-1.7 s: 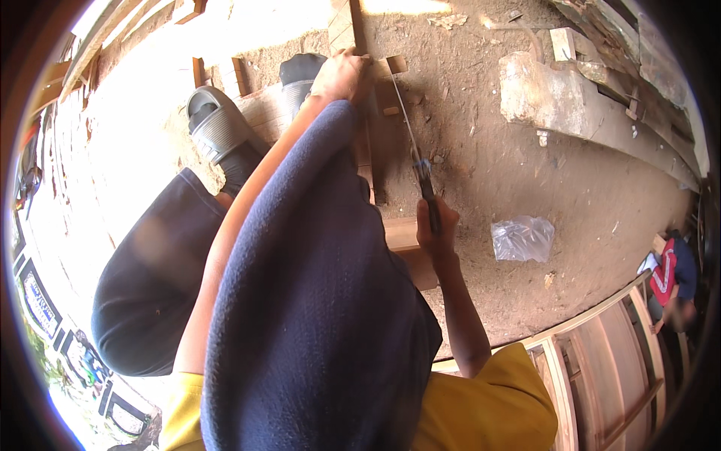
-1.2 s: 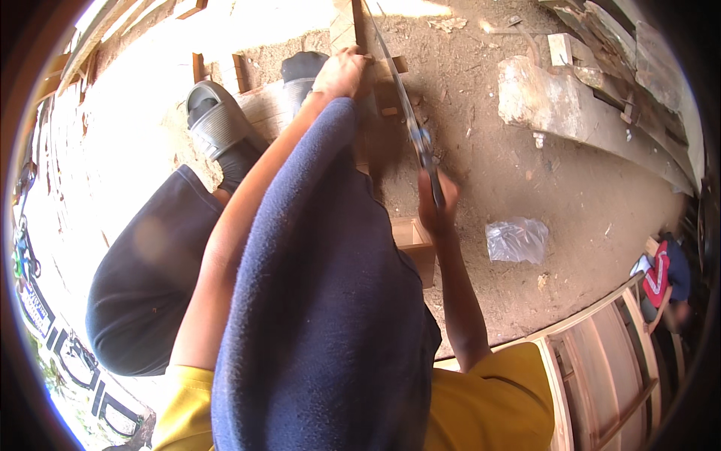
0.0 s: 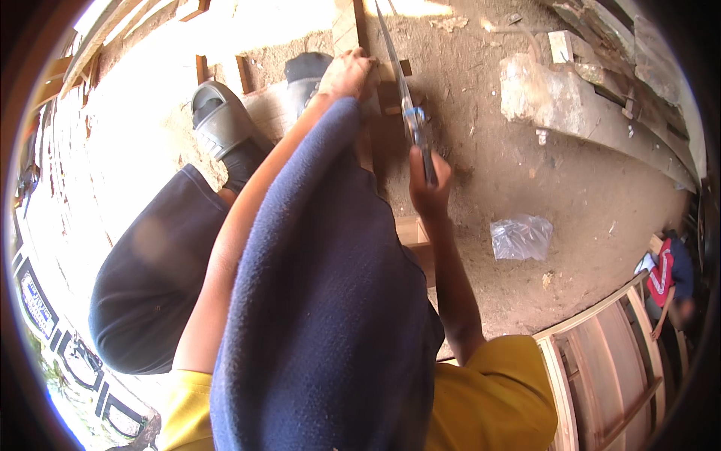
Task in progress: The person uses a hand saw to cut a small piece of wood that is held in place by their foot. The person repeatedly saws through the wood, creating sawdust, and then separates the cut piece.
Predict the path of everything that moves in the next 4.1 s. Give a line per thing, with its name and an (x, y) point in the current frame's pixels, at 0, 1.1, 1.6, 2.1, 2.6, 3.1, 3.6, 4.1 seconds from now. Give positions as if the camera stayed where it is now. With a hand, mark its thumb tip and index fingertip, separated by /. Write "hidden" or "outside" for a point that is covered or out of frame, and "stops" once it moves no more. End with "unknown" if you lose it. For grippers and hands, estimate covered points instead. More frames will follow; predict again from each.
hand saw: (407, 99) (447, 167) (448, 113) (444, 85) (449, 96) (448, 111) stops
short wood strip with cross marks: (385, 71) (394, 68) outside hidden (203, 3) outside outside outside
left hand: (371, 81)/(377, 69) (382, 86)/(381, 67) outside unknown
right hand: (418, 159)/(418, 179) (455, 242)/(451, 246) (447, 223)/(451, 226) (457, 211)/(459, 216) (461, 212)/(462, 218) (462, 209)/(462, 214) (458, 208)/(458, 213) (458, 198)/(460, 203)

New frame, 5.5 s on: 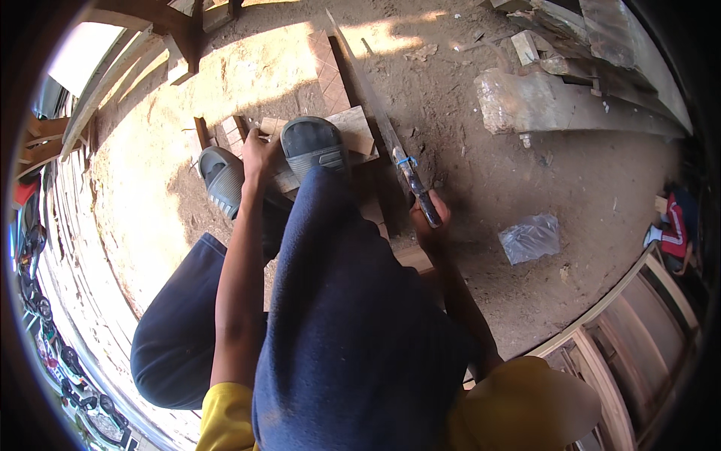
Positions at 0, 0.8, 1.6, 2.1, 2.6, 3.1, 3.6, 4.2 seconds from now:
hand saw: (389, 135) (370, 141) (370, 148) (378, 159) (382, 171) (389, 177) (390, 180) (382, 172)
short wood strip with cross marks: (351, 140) (283, 130) (279, 129) (282, 125) (279, 126) (280, 124) (285, 123) (277, 127)
left hand: (285, 129)/(266, 134) (285, 131)/(271, 128) (344, 125)/(313, 97) (284, 122)/(272, 133) (288, 127)/(279, 138) stops
right hand: (416, 206)/(420, 208) (403, 210)/(408, 211) (391, 210)/(397, 213) (404, 220)/(409, 229) (407, 230)/(412, 242) (412, 240)/(415, 247) (411, 238)/(416, 247) (405, 230)/(408, 240)

